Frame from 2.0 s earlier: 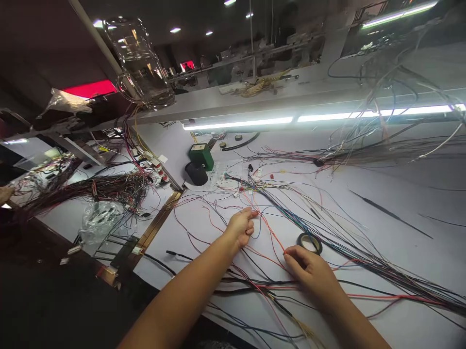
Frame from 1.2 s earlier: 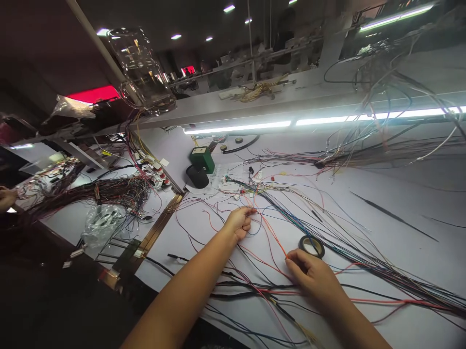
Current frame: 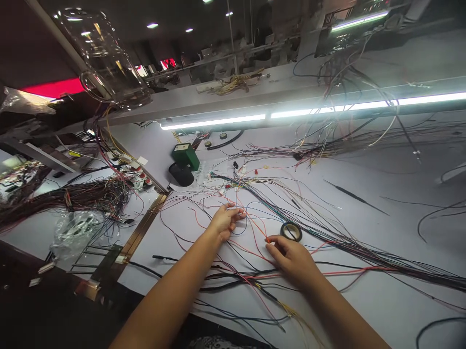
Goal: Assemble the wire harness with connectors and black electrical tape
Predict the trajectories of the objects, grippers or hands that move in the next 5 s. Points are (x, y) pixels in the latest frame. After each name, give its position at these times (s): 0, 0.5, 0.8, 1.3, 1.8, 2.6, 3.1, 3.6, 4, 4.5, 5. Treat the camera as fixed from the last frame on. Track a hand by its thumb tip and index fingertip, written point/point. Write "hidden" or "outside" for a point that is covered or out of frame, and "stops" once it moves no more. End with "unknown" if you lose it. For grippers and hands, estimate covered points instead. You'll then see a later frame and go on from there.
red wires: (257, 227) (261, 234) (260, 235) (259, 232) (259, 236) (216, 240) (197, 277) (189, 272) (194, 260) (197, 267) (178, 293)
white plastic connector: hidden hidden hidden hidden hidden hidden (132, 309) (140, 300) (143, 298) (154, 299) (157, 306)
left hand: (242, 209)/(234, 206) (257, 224)/(253, 232) (264, 222)/(257, 234) (238, 216)/(245, 223) (262, 286)/(258, 276) (162, 247)/(177, 246) (138, 329)/(154, 317) (148, 307)/(157, 286) (146, 289)/(157, 289) (156, 284)/(165, 287) (160, 294)/(167, 298)
right hand: (269, 246)/(266, 243) (269, 247)/(263, 238) (268, 248)/(262, 239) (274, 238)/(271, 226) (273, 241)/(273, 224) unknown

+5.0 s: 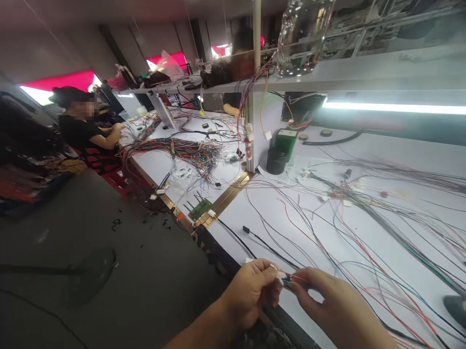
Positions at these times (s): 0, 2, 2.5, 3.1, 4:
red wires: (290, 276) hidden (289, 265) (358, 272) (363, 277)
white plastic connector: (280, 279) (276, 266) (280, 267) (286, 269) (280, 264)
left hand: (279, 268)/(278, 274) (277, 261)/(281, 260) (288, 268)/(293, 273) (281, 261)/(285, 264) (278, 264)/(278, 263)
right hand: (295, 282)/(296, 290) (315, 273)/(298, 253) (302, 273)/(287, 262) (301, 272)/(300, 278) (287, 268)/(284, 272)

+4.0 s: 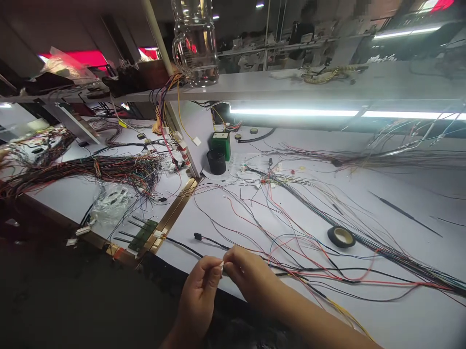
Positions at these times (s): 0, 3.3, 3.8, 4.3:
white plastic connector: (222, 266) (226, 252) stops
white wires: hidden (379, 225) (339, 209) (302, 194)
left hand: (219, 267)/(221, 265) (388, 201)/(399, 209) unknown

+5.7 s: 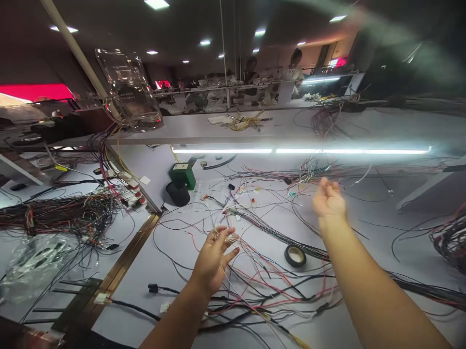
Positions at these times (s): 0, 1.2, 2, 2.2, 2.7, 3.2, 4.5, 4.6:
white wires: (237, 218) (259, 220) (287, 229) (271, 220) (203, 252) (234, 290) (217, 270) (220, 271)
left hand: (226, 232)/(228, 231) (264, 241)/(263, 241) (265, 269)/(273, 274) (246, 263)/(248, 268) (214, 259)/(224, 254) (192, 248)/(203, 236) (127, 241)/(132, 233) (145, 244)/(150, 237)

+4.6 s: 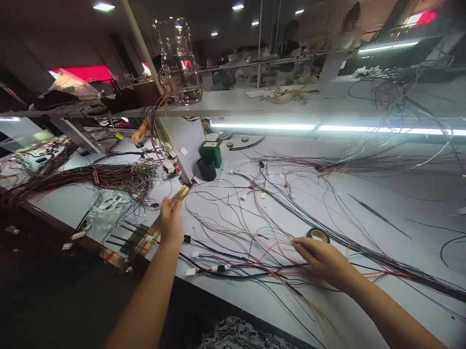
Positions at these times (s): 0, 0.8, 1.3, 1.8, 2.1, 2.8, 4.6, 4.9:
white plastic connector: (195, 254) (195, 254) (195, 254) (195, 254) (195, 254) (191, 258) hidden (216, 266)
white wires: (244, 233) (271, 242) (242, 223) (196, 222) (183, 225) (213, 238) hidden hidden
left hand: (184, 201)/(186, 197) (236, 217)/(240, 224) (184, 195)/(186, 195) (184, 220)/(187, 217) (174, 232)/(181, 225) (196, 259)/(199, 254) (206, 257)/(213, 257) (213, 260)/(218, 259)
right hand: (297, 247)/(291, 246) (299, 254)/(297, 256) (296, 246)/(297, 245) (202, 235)/(200, 213) (186, 225)/(188, 223) (211, 246)/(215, 248) (225, 245)/(218, 238) (232, 254)/(217, 242)

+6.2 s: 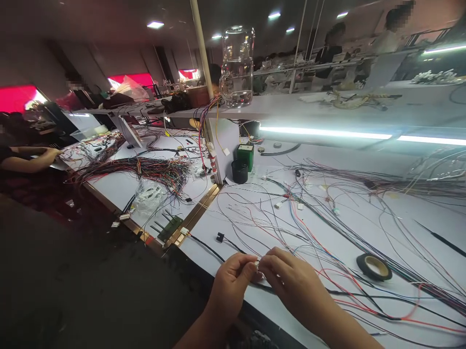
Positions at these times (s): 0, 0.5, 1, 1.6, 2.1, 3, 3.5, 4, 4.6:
roll of black electrical tape: (374, 267) (374, 267) (374, 267) (374, 267) (374, 267) (375, 262) (361, 241) (293, 237) (288, 231)
white plastic connector: (257, 265) (248, 259) (241, 242) (244, 236) (247, 233) (247, 225) (254, 228) (268, 234) (273, 243)
white wires: hidden hidden (248, 243) (259, 240) (258, 240) (279, 246) (283, 249) hidden hidden
left hand: (255, 262)/(258, 262) (246, 256)/(249, 254) (240, 240)/(238, 239) (247, 237)/(246, 236) (253, 238)/(252, 225) (261, 232)/(256, 233) (268, 236)/(263, 234) (289, 248)/(280, 242) (288, 252)/(282, 257)
right hand: (266, 268)/(264, 273) (256, 258)/(257, 269) (252, 248)/(253, 254) (271, 278)/(259, 252) (264, 243)/(266, 253) (411, 278)/(378, 268) (388, 251)/(379, 235) (302, 257)/(300, 253) (294, 242)/(294, 231)

